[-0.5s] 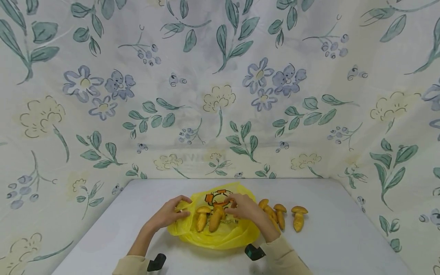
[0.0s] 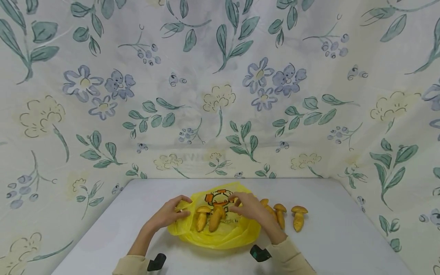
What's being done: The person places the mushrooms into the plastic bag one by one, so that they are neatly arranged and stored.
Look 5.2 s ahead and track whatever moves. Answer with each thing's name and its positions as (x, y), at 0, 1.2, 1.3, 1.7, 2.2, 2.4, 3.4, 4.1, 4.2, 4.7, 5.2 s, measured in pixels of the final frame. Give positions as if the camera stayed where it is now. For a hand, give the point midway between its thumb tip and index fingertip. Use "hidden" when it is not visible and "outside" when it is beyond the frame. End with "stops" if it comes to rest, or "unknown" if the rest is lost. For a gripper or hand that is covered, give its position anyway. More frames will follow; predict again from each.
right hand: (218, 203) (234, 198) (236, 198) (242, 201) (246, 200) (248, 200) (262, 199) (277, 198) (278, 198) (280, 199) (281, 203)

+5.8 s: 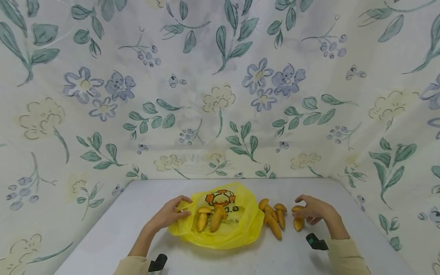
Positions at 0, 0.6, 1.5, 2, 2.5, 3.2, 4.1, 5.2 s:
yellow-brown mushroom: (299, 218) (298, 218) (298, 218) (298, 219) (299, 218) (300, 217) (301, 215) (299, 208)

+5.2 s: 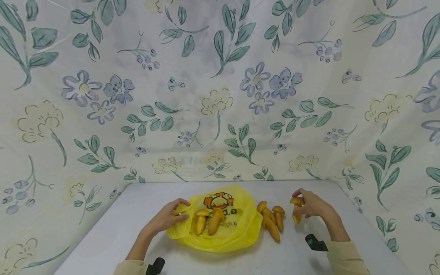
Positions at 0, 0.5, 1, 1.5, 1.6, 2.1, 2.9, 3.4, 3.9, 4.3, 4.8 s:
yellow-brown mushroom: (297, 210) (296, 207) (294, 206) (293, 207) (292, 206) (288, 206) (279, 204) (273, 204) (266, 202) (261, 202) (256, 202)
right hand: (281, 204) (280, 202) (279, 201) (277, 201) (276, 201) (272, 200) (263, 199) (257, 199) (250, 198) (245, 197) (239, 198)

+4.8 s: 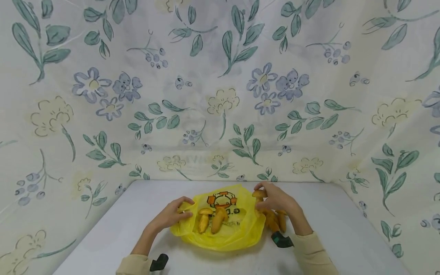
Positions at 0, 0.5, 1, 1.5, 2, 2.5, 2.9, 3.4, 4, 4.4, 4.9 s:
yellow-brown mushroom: (259, 202) (252, 201) (246, 205) (239, 210) (234, 215) (231, 216) (231, 217) stops
right hand: (243, 197) (236, 196) (230, 199) (223, 203) (218, 208) (216, 210) (216, 211) (216, 211) (217, 209) (218, 207) (221, 204)

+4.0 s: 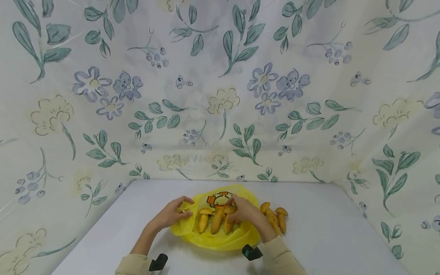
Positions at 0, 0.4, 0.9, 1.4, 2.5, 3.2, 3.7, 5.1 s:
right hand: (216, 209) (218, 207) (221, 204) (229, 198) (258, 200) (263, 205) (264, 207) (266, 213)

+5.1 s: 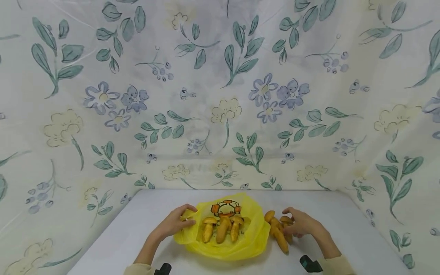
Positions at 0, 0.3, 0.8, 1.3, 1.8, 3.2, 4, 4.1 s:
yellow-brown mushroom: (287, 229) (287, 229) (287, 229) (288, 228) (288, 223) (277, 211) (259, 209) (255, 209)
right hand: (271, 221) (271, 223) (271, 224) (272, 223) (273, 218) (262, 207) (243, 204) (240, 205)

